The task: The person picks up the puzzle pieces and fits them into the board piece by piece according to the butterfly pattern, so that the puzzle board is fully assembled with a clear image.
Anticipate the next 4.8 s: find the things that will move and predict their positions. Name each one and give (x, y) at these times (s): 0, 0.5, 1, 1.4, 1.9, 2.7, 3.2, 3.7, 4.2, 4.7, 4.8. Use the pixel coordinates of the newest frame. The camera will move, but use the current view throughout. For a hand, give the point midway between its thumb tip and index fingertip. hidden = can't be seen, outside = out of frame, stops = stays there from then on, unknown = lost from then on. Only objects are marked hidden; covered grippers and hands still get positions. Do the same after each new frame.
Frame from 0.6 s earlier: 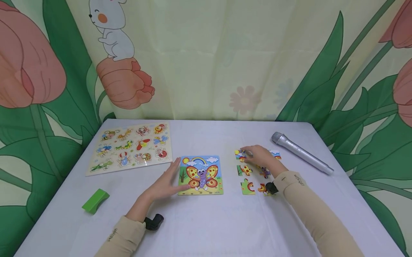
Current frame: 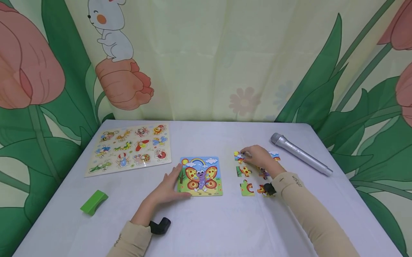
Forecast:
sun corner puzzle piece: (239, 156) (236, 155) (223, 156) (211, 159) (194, 164) (188, 163) stops
right hand: (244, 158) (242, 155) (228, 156) (215, 160) (201, 166) (192, 166) (190, 166) (190, 163) (199, 158) (221, 150) (227, 149)

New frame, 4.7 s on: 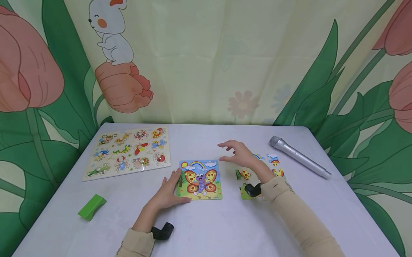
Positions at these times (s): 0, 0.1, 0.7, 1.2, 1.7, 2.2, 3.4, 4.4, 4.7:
rainbow puzzle piece: (257, 156) (257, 156) (257, 156) (254, 158) (255, 159) (256, 158) (223, 162) (199, 168) (198, 168)
right hand: (221, 153) (227, 152) (254, 151) (261, 157) (262, 159) (262, 158) (229, 164) (204, 169) (202, 170)

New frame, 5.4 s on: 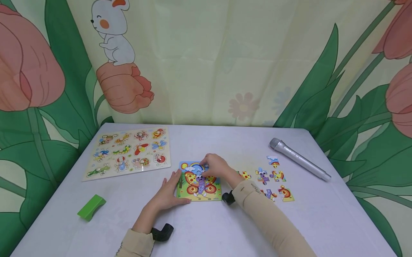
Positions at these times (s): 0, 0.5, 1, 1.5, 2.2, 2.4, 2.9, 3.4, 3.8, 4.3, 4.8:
right hand: (202, 171) (201, 172) (199, 171) (196, 171) (205, 163) (215, 159) (243, 154) (268, 155) (277, 160) stops

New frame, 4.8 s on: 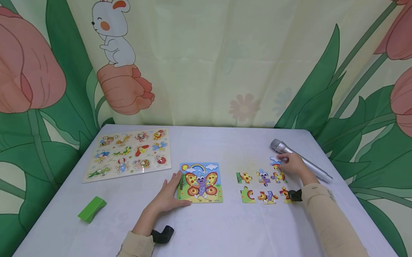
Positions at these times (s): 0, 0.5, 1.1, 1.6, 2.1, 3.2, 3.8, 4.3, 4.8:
cloud corner puzzle piece: (276, 162) (275, 163) (260, 160) (242, 163) (224, 165) (211, 170) stops
right hand: (280, 162) (280, 164) (264, 161) (245, 163) (226, 166) (213, 172) (213, 173) (213, 173) (215, 170)

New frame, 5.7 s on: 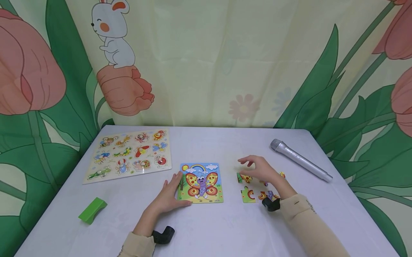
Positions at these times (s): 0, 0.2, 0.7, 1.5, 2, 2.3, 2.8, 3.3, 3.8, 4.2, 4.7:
tree and wing puzzle piece: (244, 178) (244, 178) (243, 177) (241, 177) (226, 174) (212, 178) (192, 179) (189, 179) stops
right hand: (242, 168) (247, 171) (249, 179) (245, 178) (229, 177) (215, 180) (196, 182) (192, 183) stops

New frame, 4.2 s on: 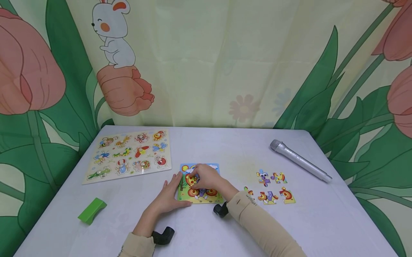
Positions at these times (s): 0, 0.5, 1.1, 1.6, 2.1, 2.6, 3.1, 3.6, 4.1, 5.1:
butterfly face puzzle piece: (263, 178) (263, 178) (263, 178) (263, 178) (263, 178) (263, 178) (263, 178) (264, 178) (264, 179) (243, 175)
right hand: (192, 185) (190, 183) (189, 184) (189, 182) (203, 176) (230, 170) (258, 173) (268, 179) (268, 179) (246, 175)

